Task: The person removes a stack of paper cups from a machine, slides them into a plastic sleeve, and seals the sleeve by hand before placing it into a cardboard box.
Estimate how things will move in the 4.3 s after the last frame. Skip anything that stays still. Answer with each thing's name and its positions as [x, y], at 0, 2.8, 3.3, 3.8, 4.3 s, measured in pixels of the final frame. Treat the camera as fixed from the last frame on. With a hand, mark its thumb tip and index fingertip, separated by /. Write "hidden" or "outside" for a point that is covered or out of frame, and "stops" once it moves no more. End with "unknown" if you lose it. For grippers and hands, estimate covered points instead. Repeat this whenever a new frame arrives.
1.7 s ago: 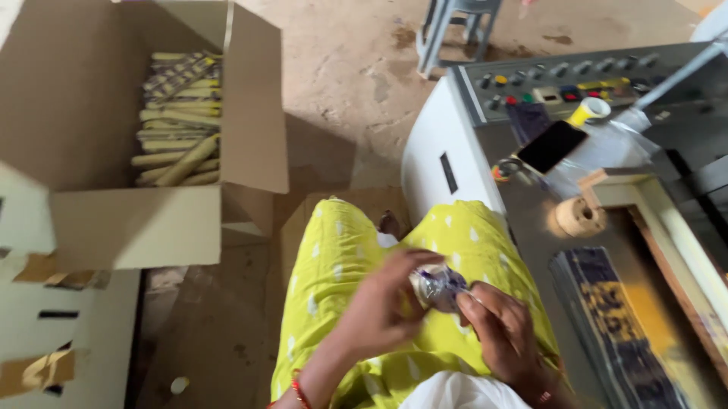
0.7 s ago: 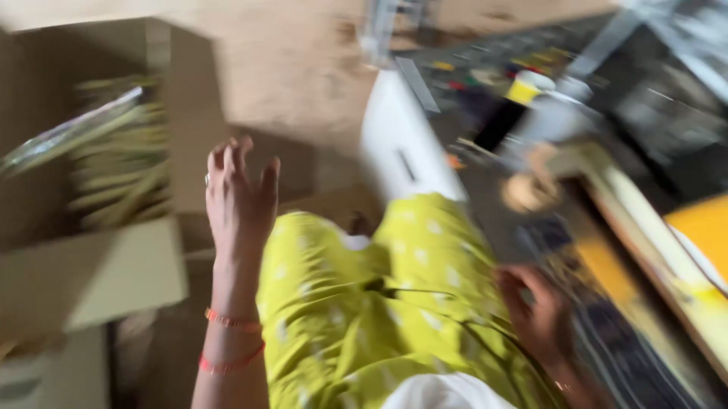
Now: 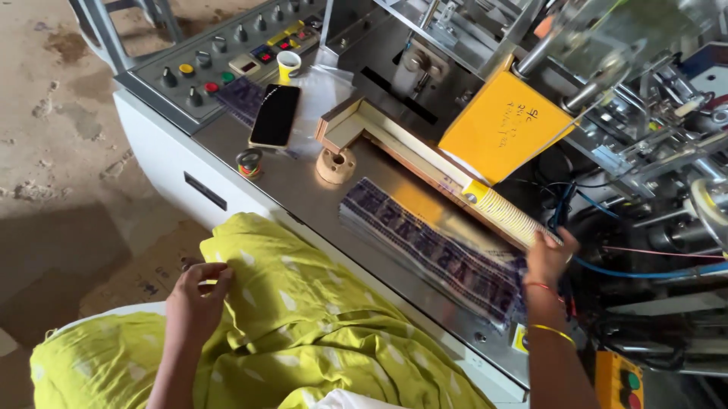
long stack of yellow paper cups: [508, 217] [403, 136] [413, 148] [397, 141] [397, 141]
short stack of yellow paper cups: hidden [565, 167] [456, 183] [455, 188] hidden
left hand: [224, 272]/[219, 268] [191, 293]/[204, 297] [213, 292]/[207, 288] [206, 298]/[200, 297] [203, 291]/[195, 289]
right hand: [541, 229]/[563, 229] [565, 166]/[601, 156] [481, 183]/[475, 190] [482, 204]/[482, 205] [526, 276]/[537, 271]

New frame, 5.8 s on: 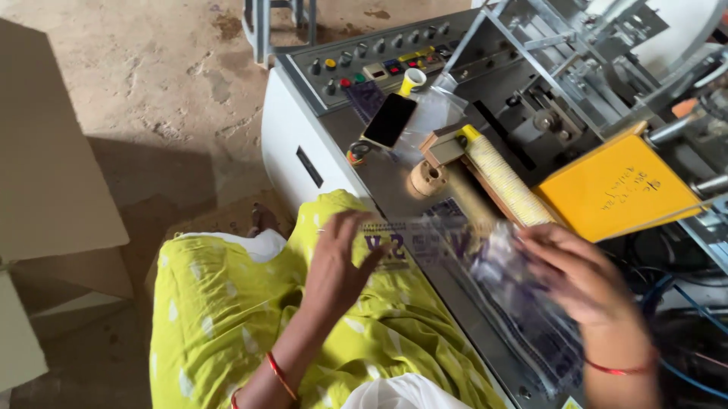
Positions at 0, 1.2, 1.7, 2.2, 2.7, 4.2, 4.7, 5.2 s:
clear plastic sleeve with purple print: [455, 248] [438, 287] [430, 291] [428, 292] [423, 265] [419, 279] [416, 273] [413, 279]
left hand: [394, 254]/[374, 219] [415, 265]/[408, 273] [413, 266]/[405, 275] [414, 262]/[405, 282] [418, 281]/[394, 285] [403, 272]/[389, 222] [402, 266]/[408, 234] [383, 267]/[390, 254]
right hand: [537, 248]/[526, 238] [425, 253]/[423, 250] [416, 256]/[413, 257] [420, 255]/[413, 255] [417, 263]/[422, 260] [422, 277]/[420, 260] [428, 265]/[433, 263] [418, 285]/[425, 295]

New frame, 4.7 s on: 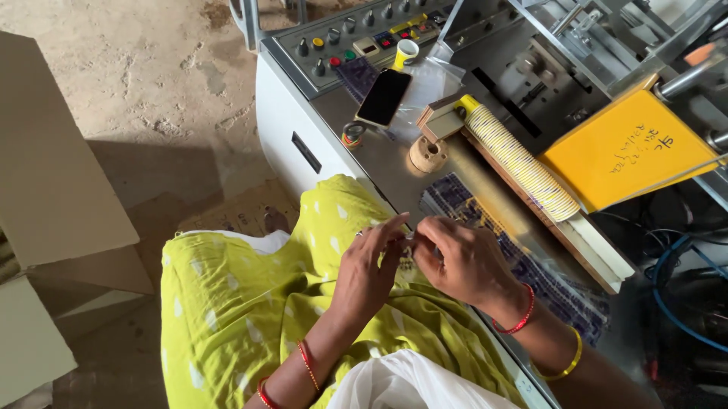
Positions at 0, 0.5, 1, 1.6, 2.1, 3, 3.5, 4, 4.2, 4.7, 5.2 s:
long stack of yellow paper cups: [518, 159] [518, 159] [518, 159] [532, 165] [528, 165] [480, 197] [401, 241] [401, 240] [390, 243] [335, 298] [306, 263]
clear plastic sleeve with purple print: [407, 256] [404, 260] [348, 201] [341, 207] [341, 207] [386, 187] [342, 133] [370, 82] [377, 126] [335, 293] [311, 252]
left hand: [398, 246]/[400, 213] [380, 248]/[385, 233] [285, 214]/[291, 217] [283, 219]/[289, 223] [280, 219]/[287, 226] [346, 200]/[348, 187] [341, 100]/[340, 94] [391, 131]/[401, 112] [408, 236]/[414, 226] [405, 322]/[409, 314] [281, 275]/[280, 261]
right hand: [423, 243]/[429, 240] [416, 262]/[424, 273] [583, 225]/[585, 219] [557, 220]/[579, 209] [538, 212]/[563, 183] [485, 126]/[445, 118] [401, 211]/[396, 145] [401, 213]/[388, 150] [406, 242]/[398, 196] [376, 306]/[374, 268] [340, 235]/[331, 226]

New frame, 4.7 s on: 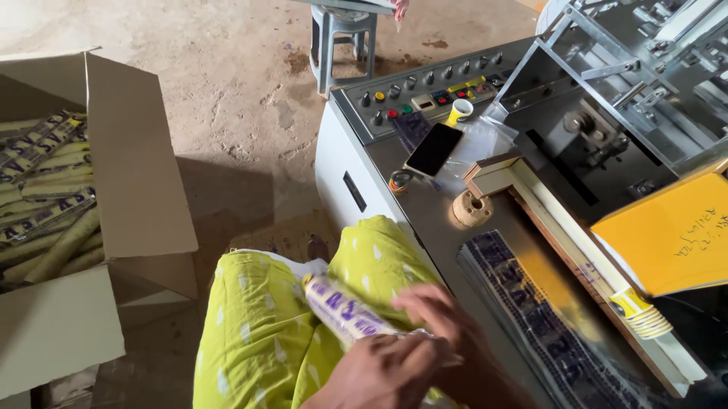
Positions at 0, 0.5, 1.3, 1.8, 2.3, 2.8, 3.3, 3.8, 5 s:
long stack of yellow paper cups: [362, 324] [340, 286] [338, 274] [357, 313] [339, 310] [346, 310] [338, 313] [21, 216] hidden
clear plastic sleeve with purple print: [362, 322] [346, 277] [343, 278] [354, 312] [337, 311] [343, 311] [341, 320] [13, 214] hidden
left hand: [426, 363]/[432, 355] [315, 295]/[316, 281] [348, 321]/[366, 302] [347, 327]/[350, 293] [332, 313]/[340, 308] [321, 310]/[324, 301] [340, 334]/[305, 282] outside unknown
right hand: [399, 341]/[403, 303] [375, 265]/[368, 255] [400, 339]/[372, 323] [357, 284]/[348, 278] [349, 319]/[350, 305] [362, 313]/[374, 320] [419, 347]/[385, 337] [547, 290]/[520, 281] outside

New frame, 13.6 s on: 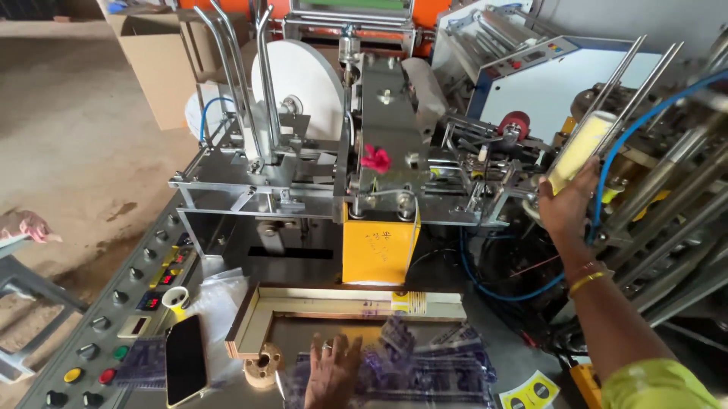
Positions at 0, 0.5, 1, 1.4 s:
long stack of yellow paper cups: [579, 152] [606, 97] [548, 122] [463, 293]
clear plastic sleeve with purple print: [384, 354] [371, 373] [354, 395] [355, 406]
right hand: [539, 179]/[593, 158] [563, 124]/[630, 116] [535, 166]/[564, 146] [436, 291]/[469, 293]

